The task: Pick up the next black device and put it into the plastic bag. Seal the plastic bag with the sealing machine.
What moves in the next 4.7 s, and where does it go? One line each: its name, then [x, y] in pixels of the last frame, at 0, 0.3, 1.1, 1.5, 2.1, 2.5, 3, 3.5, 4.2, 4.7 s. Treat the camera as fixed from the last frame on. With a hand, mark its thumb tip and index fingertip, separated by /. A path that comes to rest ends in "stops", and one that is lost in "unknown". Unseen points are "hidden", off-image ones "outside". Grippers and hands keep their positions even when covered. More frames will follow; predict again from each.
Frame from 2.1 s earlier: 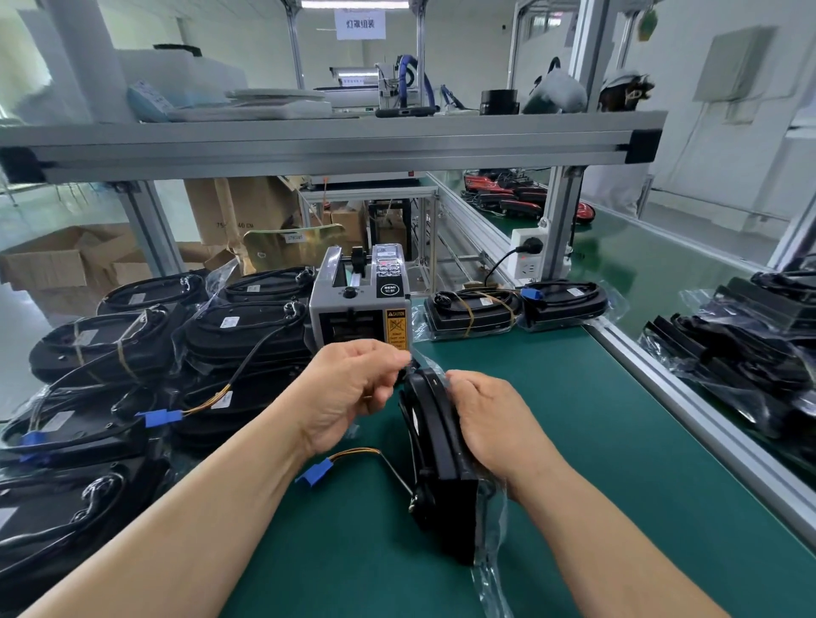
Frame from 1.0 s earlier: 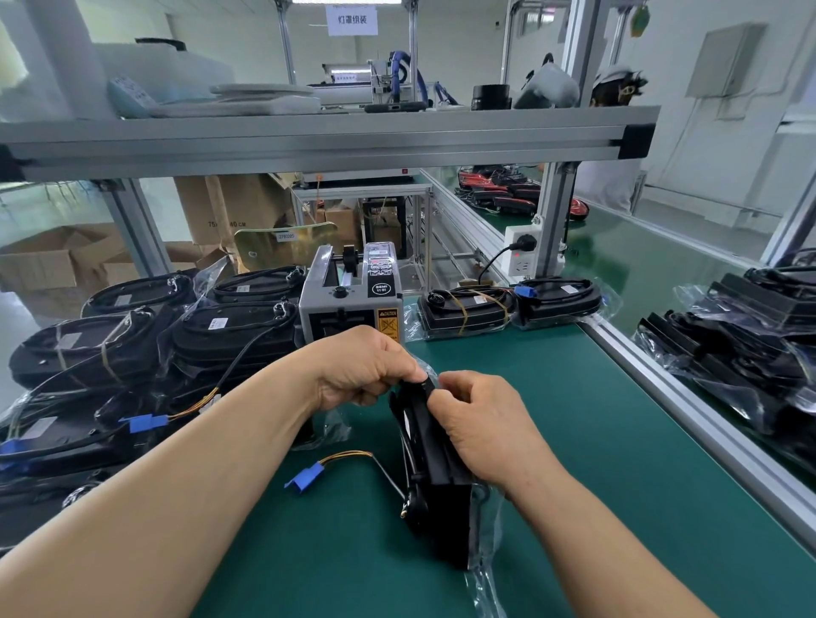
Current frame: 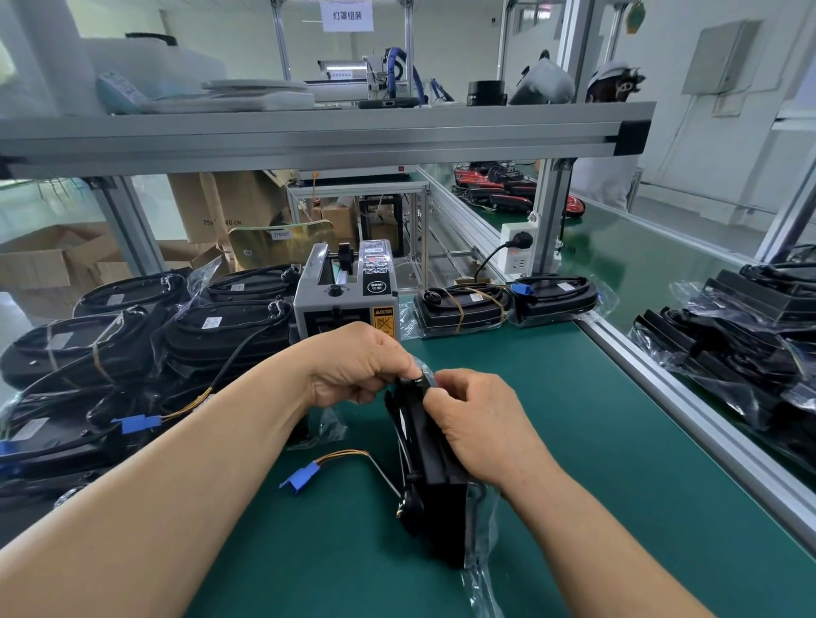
black lamp unit with clear plastic film and blue connector: [431, 469] [431, 470] [433, 467] [434, 463] [461, 471] [376, 468] [204, 321] [204, 290] [205, 304] [208, 299]
left hand: [411, 377]/[406, 382] [413, 379]/[415, 377] [422, 371]/[412, 369] [426, 372]/[414, 369] [357, 421]/[313, 386] [218, 431]/[238, 453] [42, 292]/[64, 313] [79, 270]/[93, 274] [110, 280]/[104, 294] [485, 318]/[471, 303]
right hand: [429, 392]/[429, 407] [431, 392]/[442, 410] [426, 389]/[427, 404] [427, 389]/[425, 407] [413, 464]/[383, 411] [337, 440]/[298, 424] [183, 321]/[214, 300] [218, 300]/[220, 261] [226, 331]/[239, 293] [506, 338]/[503, 324]

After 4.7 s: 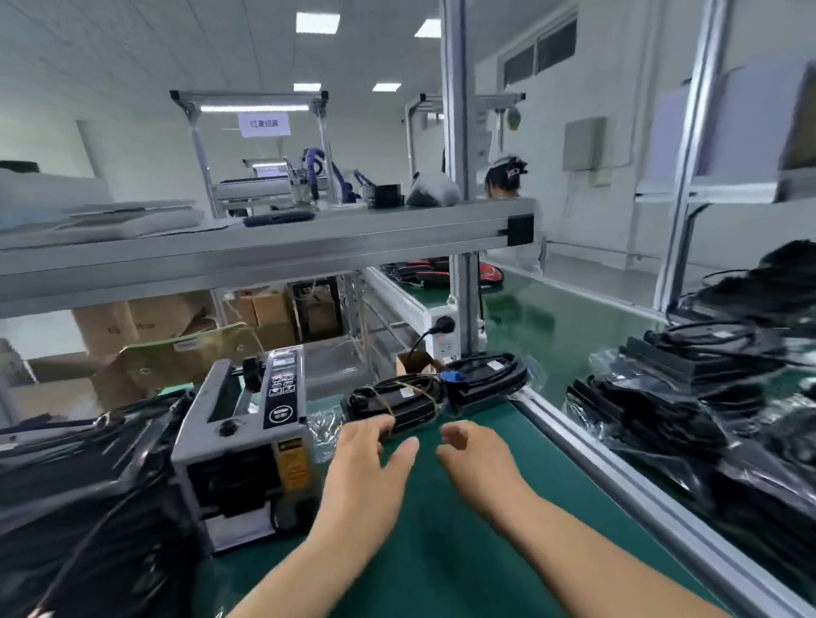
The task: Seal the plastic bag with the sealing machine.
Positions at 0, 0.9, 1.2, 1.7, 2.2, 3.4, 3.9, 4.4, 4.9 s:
black lamp unit with rubber bands and clear plastic film: [393, 403] [398, 413] [408, 458] outside outside outside outside outside outside
left hand: [409, 433]/[394, 414] [376, 410]/[354, 414] [394, 451]/[369, 450] outside outside outside outside/[255, 586] [327, 553]/[327, 582] [222, 508]/[224, 518]
right hand: [438, 447]/[434, 428] [415, 425]/[418, 385] [444, 461]/[436, 415] outside outside outside outside outside outside/[341, 565]

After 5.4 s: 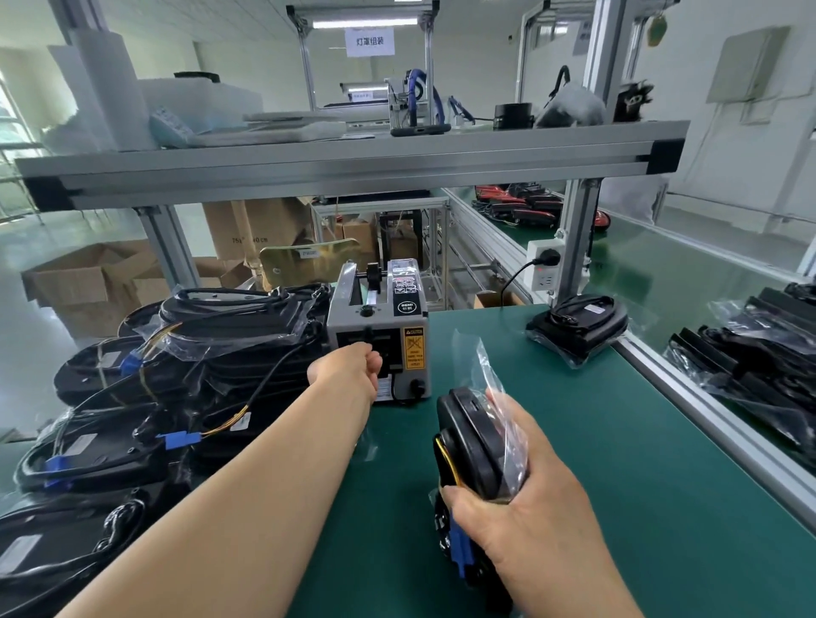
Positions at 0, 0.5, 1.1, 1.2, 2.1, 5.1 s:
black lamp unit with rubber bands and clear plastic film: [478, 484] [461, 482] [459, 485] [460, 486] [456, 489] hidden
left hand: [368, 347]/[367, 350] [413, 372]/[394, 384] [443, 409]/[419, 416] [444, 409]/[420, 415] [450, 418]/[426, 425] unknown
right hand: [440, 502]/[472, 401] [426, 513]/[447, 400] [430, 516]/[448, 398] stops

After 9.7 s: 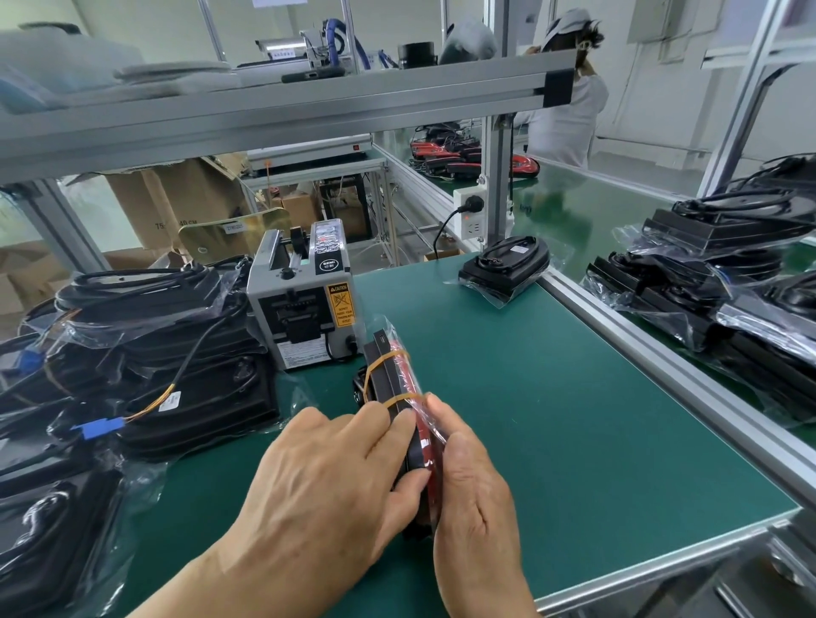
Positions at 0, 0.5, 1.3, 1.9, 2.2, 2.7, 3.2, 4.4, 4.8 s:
black lamp unit with rubber bands and clear plastic film: [405, 436] [402, 426] [402, 418] [408, 429] [409, 431] [407, 434] [406, 434] [422, 428] [411, 372]
left hand: [421, 467]/[399, 427] [427, 481]/[420, 416] [302, 314]/[301, 318] [374, 320]/[353, 334] [384, 329]/[370, 337] [383, 334]/[372, 342] [383, 339]/[371, 345] [300, 318]/[304, 325] [298, 315]/[295, 313]
right hand: [447, 437]/[416, 396] [425, 442]/[426, 384] [368, 366]/[371, 372] [369, 363]/[374, 368] [369, 362]/[376, 367] [370, 360]/[377, 366] [365, 360]/[372, 363] [361, 374]/[395, 386] [386, 361]/[383, 320]

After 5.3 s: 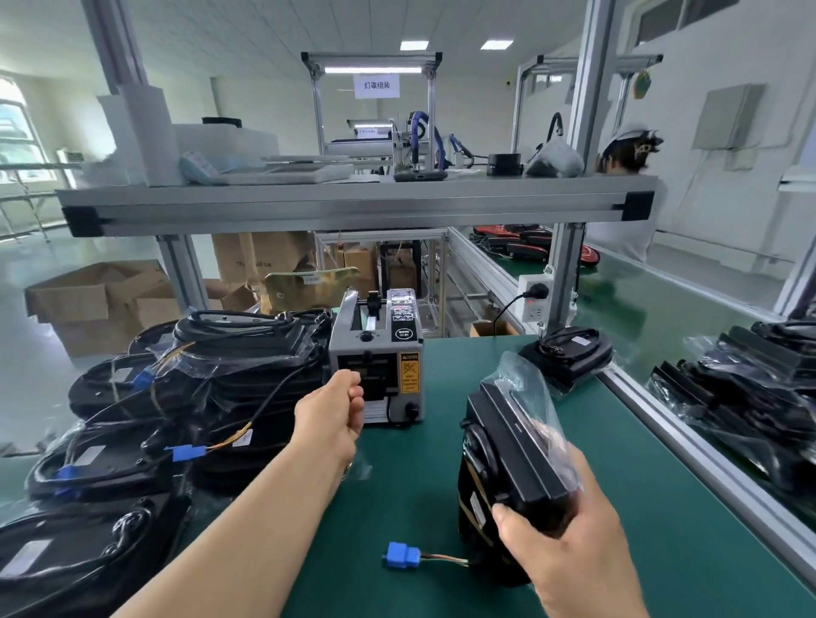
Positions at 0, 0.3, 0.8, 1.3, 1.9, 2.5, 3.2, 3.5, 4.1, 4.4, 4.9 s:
black lamp unit with rubber bands and clear plastic film: [513, 478] [529, 488] [531, 511] [521, 512] [513, 513] [506, 543] [407, 527] [405, 531] [405, 533] [413, 525] [429, 517]
left hand: [360, 375]/[354, 380] [495, 432]/[492, 451] [525, 469]/[517, 483] [516, 470]/[502, 485] [515, 454]/[466, 441] [535, 543]/[508, 459] [441, 595]/[413, 493] [445, 594]/[409, 497] [451, 592]/[412, 488] [454, 595]/[427, 489] [353, 394]/[365, 399]
right hand: [483, 523]/[506, 431] [503, 554]/[516, 446] [516, 581]/[516, 471] [506, 589]/[508, 471] [496, 593]/[506, 477] outside/[526, 481] [463, 576]/[464, 518] [509, 517]/[505, 533] [472, 529]/[481, 544] [451, 526]/[455, 538] [475, 504]/[475, 523]

